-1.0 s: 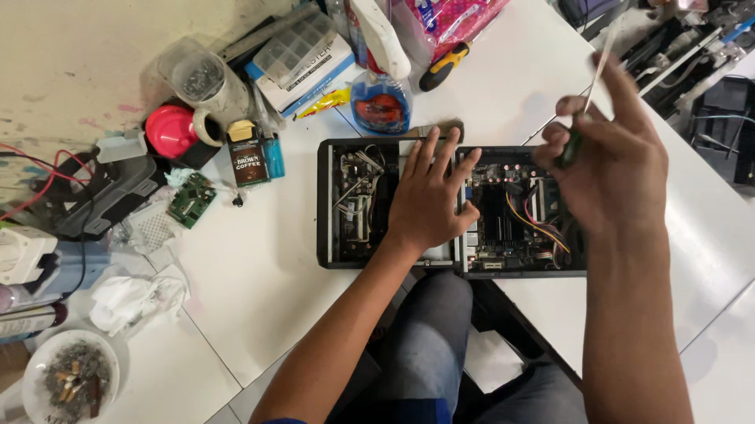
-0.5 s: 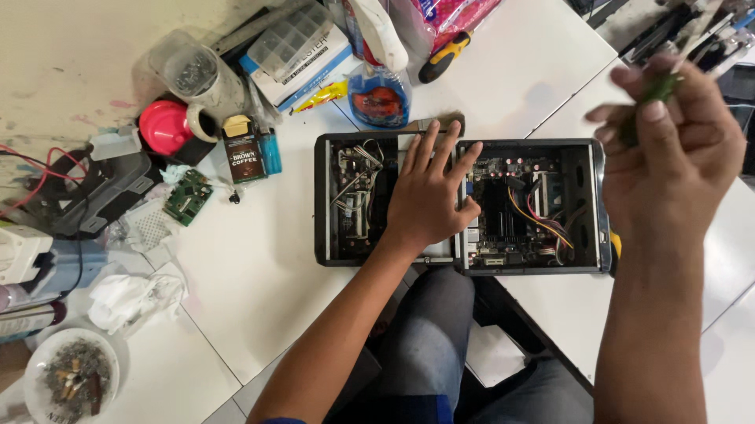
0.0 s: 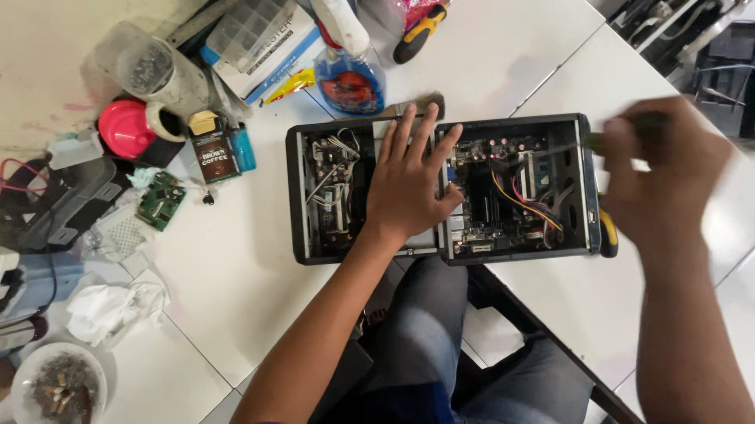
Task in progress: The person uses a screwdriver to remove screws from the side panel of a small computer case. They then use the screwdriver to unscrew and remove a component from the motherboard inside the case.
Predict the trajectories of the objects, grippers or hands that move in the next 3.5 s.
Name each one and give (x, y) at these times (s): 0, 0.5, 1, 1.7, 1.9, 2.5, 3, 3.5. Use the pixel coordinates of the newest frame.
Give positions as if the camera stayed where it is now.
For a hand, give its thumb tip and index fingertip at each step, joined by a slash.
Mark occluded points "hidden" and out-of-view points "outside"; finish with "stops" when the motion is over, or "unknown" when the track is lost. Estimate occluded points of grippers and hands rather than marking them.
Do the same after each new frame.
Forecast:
green-handled screwdriver: (583, 144) (516, 112) (509, 109) (504, 107) (501, 108) (631, 185) (610, 207) (612, 214)
yellow and black screwdriver: (606, 224) (606, 224) (606, 224) (606, 224) (606, 224) (606, 224) (657, 219) (713, 214)
right hand: (607, 119)/(621, 119) (522, 98)/(538, 97) (514, 92)/(530, 90) (506, 88)/(524, 87) (501, 90)/(520, 88) (645, 194)/(653, 210) (602, 234)/(601, 211) (698, 224)/(675, 213)

